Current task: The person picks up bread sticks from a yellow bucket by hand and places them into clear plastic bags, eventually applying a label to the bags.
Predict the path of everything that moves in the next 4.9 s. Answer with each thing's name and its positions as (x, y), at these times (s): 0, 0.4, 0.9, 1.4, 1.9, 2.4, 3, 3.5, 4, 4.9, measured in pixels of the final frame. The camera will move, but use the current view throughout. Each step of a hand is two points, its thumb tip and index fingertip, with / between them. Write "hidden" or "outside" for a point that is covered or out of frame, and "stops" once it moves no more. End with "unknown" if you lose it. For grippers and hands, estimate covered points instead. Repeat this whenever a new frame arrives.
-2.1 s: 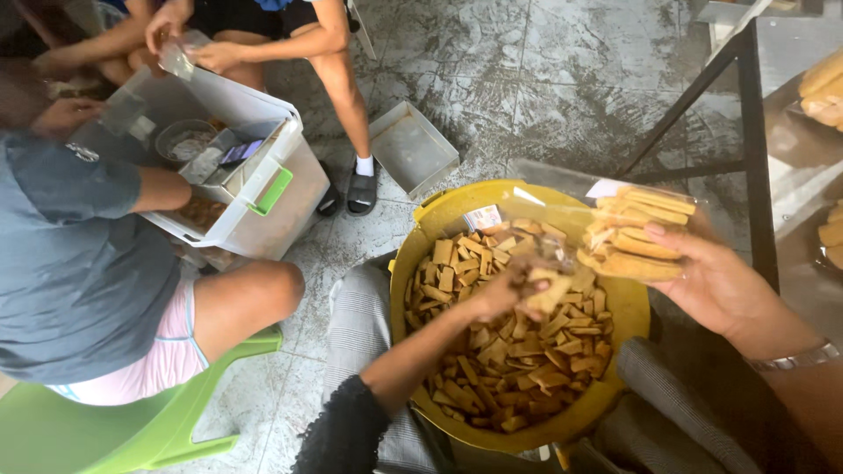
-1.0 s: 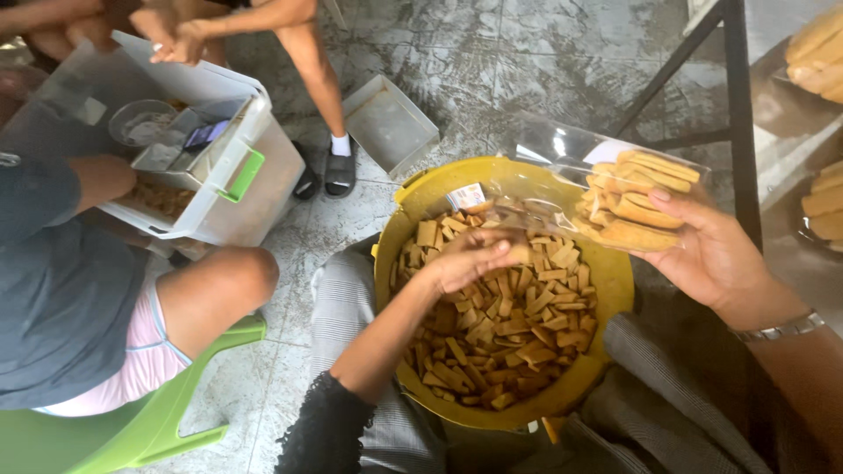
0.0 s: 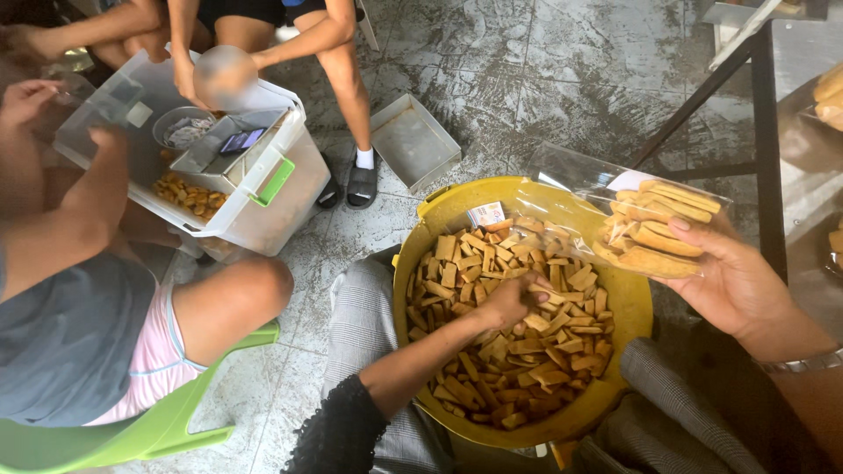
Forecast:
clear labeled bag of bread sticks: (640, 225) (640, 227) (619, 253) (609, 281) (648, 224) (632, 238) (638, 247) (628, 244) (614, 246) (621, 266)
golden bread stick: (548, 294) (527, 303) (526, 242) (521, 212) (515, 173) (586, 254) (603, 270) (596, 267) (598, 276) hidden
flat golden bread stick: (566, 298) (543, 286) (530, 227) (586, 219) (606, 203) (629, 185) (636, 185) (623, 185) (618, 188) (611, 198)
left hand: (552, 298)/(550, 289) (543, 285)/(539, 278) (530, 238)/(530, 219) (582, 235)/(595, 198) (482, 183)/(487, 155) (538, 249)/(553, 235) (555, 271)/(570, 252) (557, 270)/(571, 252) (558, 283)/(573, 264) (594, 322)/(597, 308)
right hand: (677, 228)/(666, 196) (680, 229)/(669, 198) (667, 245)/(638, 232) (659, 262)/(625, 236) (683, 225)/(652, 207) (666, 227)/(641, 197) (691, 207)/(647, 197) (657, 236)/(638, 195) (649, 263)/(634, 200) (635, 270)/(618, 206)

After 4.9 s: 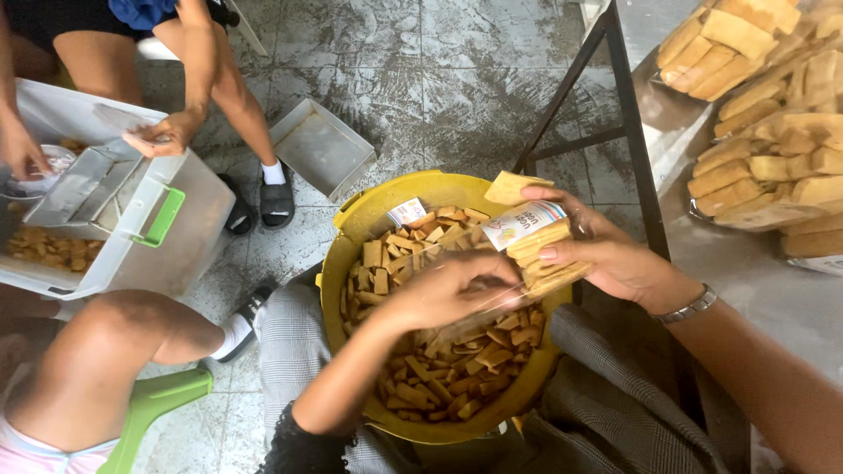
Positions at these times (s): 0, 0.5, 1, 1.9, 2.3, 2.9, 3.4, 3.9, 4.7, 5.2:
clear labeled bag of bread sticks: (533, 252) (517, 290) (512, 289) (526, 311) (520, 317) (520, 323) (522, 325) (553, 205) (525, 256) (526, 259)
flat golden bread stick: (516, 188) (497, 215) (495, 215) (447, 214) (505, 233) (510, 240) (459, 207) (396, 166) hidden hidden
left hand: (515, 310)/(518, 295) (477, 229)/(481, 195) (494, 230)/(492, 204) (457, 219)/(459, 192) (499, 246)/(503, 233) (500, 245)/(494, 234) (508, 260)/(519, 242) (369, 173)/(368, 161) (511, 283)/(503, 265) (512, 288)/(509, 267)
right hand: (545, 255)/(524, 195) (545, 301)/(507, 224) (536, 302)/(502, 226) (548, 316)/(506, 248) (540, 331)/(498, 259) (529, 329)/(501, 265) (538, 343)/(493, 273) (590, 182)/(558, 177) (601, 191)/(536, 190) (548, 219)/(510, 244)

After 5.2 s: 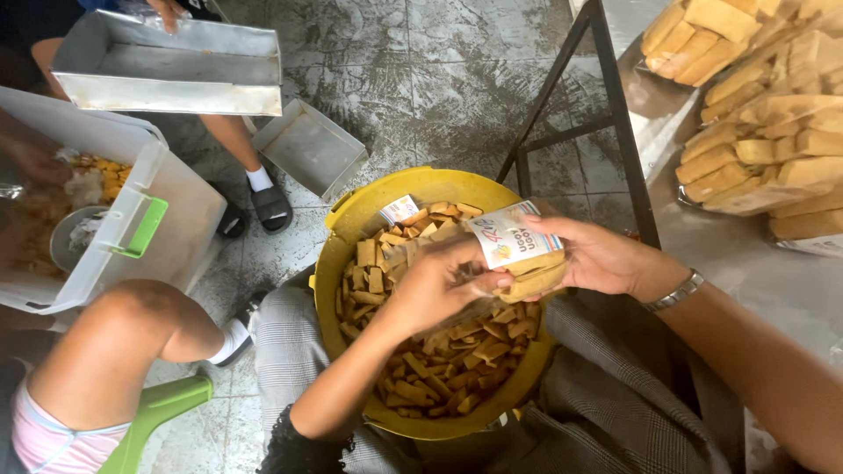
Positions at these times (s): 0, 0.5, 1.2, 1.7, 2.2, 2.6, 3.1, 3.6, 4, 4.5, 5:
clear labeled bag of bread sticks: (516, 253) (505, 245) (542, 177) (538, 183) (514, 230) (515, 230) (507, 237) (518, 241) (516, 236) (508, 248) (507, 239)
golden bread stick: hidden hidden hidden (429, 190) (486, 241) (488, 240) (513, 252) hidden hidden hidden hidden
left hand: (502, 282)/(499, 261) (488, 268)/(483, 252) (462, 292)/(471, 273) (411, 202)/(416, 199) (449, 249)/(468, 224) (450, 248)/(468, 228) (493, 264)/(496, 246) (514, 276)/(517, 253) (517, 269)/(518, 253) (466, 261)/(464, 257) (493, 281)/(482, 270)
right hand: (536, 212)/(501, 239) (524, 261)/(504, 192) (577, 177)/(543, 167) (576, 179)/(542, 169) (543, 197)/(507, 204) (547, 193)/(504, 203) (523, 237)/(511, 188) (557, 185)/(516, 199) (548, 189)/(515, 208) (525, 249)/(518, 200) (556, 202)/(509, 181)

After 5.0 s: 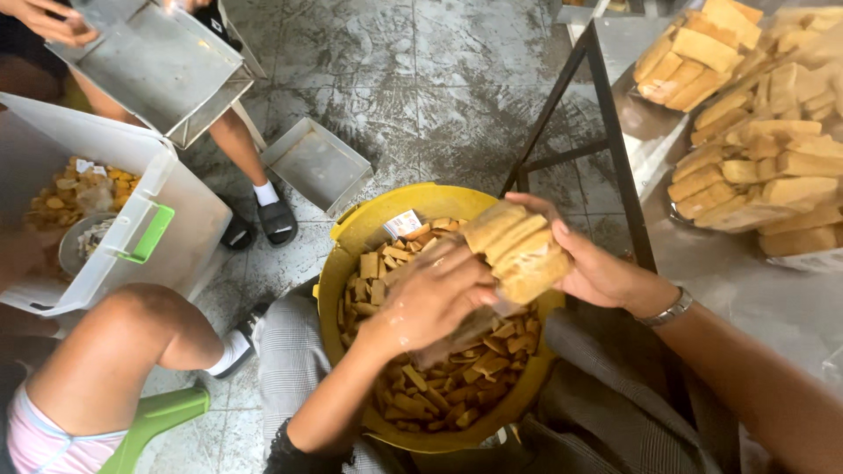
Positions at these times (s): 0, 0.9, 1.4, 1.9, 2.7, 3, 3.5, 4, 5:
clear labeled bag of bread sticks: (508, 255) (501, 265) (558, 178) (552, 180) (560, 185) (553, 185) stops
left hand: (494, 295)/(483, 285) (442, 285)/(443, 279) (470, 276)/(472, 268) (483, 266)/(476, 264) (495, 303)/(497, 280) (510, 294)/(500, 283) (508, 314)/(511, 293) (510, 317)/(498, 300) (504, 282)/(504, 274)
right hand: (556, 221)/(510, 200) (524, 301)/(515, 203) (624, 168)/(566, 163) (616, 172)/(560, 168) (618, 173)/(565, 169) (616, 173)/(564, 169) (612, 176)/(561, 173) stops

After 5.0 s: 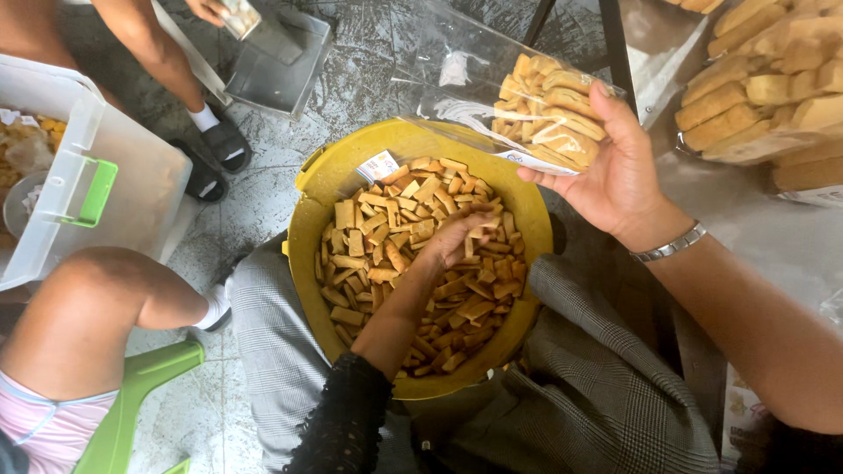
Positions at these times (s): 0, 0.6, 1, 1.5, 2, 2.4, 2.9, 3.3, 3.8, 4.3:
clear labeled bag of bread sticks: (533, 108) (531, 106) (538, 112) (547, 102) (544, 104) (550, 102) (545, 102) (549, 102) (544, 105) (552, 95)
left hand: (492, 220)/(493, 210) (492, 224)/(490, 215) (500, 264)/(509, 231) (491, 254)/(491, 229) (473, 224)/(473, 194) (459, 230)/(461, 210) (472, 234)/(486, 224) (472, 233)/(475, 219) (456, 203)/(475, 186) (462, 212)/(472, 197)
right hand: (604, 86)/(545, 89) (606, 86)/(546, 88) (609, 88)/(549, 90) (616, 84)/(559, 85) (613, 83)/(554, 85) (616, 82)/(555, 86) (612, 80)/(551, 85) (614, 80)/(556, 84) (614, 80)/(556, 86) (624, 72)/(554, 81)

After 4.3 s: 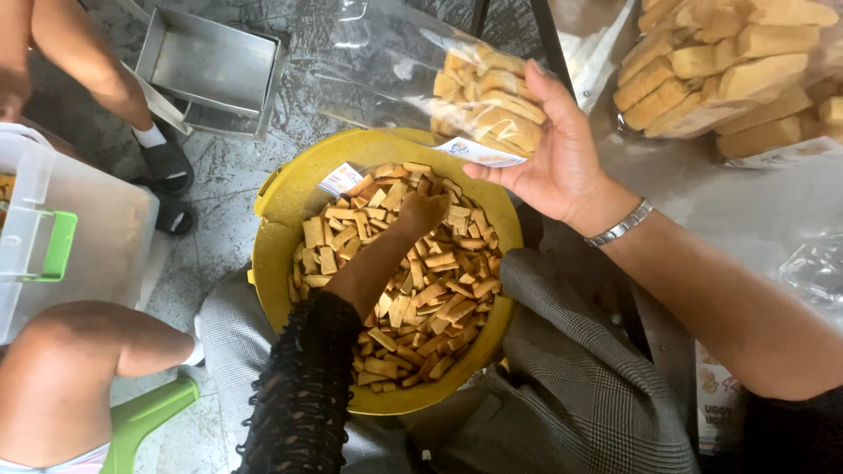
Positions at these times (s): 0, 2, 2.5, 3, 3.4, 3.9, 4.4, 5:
clear labeled bag of bread sticks: (474, 97) (491, 103) outside outside stops
small white paper label: (340, 180) (340, 180) (340, 180) (340, 180) (340, 180) (420, 185) (433, 210) (453, 248)
right hand: (541, 67)/(483, 81) (525, 82)/(440, 115) (486, 147)/(457, 155) (473, 196)/(469, 195) (469, 206)/(474, 200) (466, 223)/(475, 178) (464, 220)/(470, 184) (494, 205)/(476, 201)

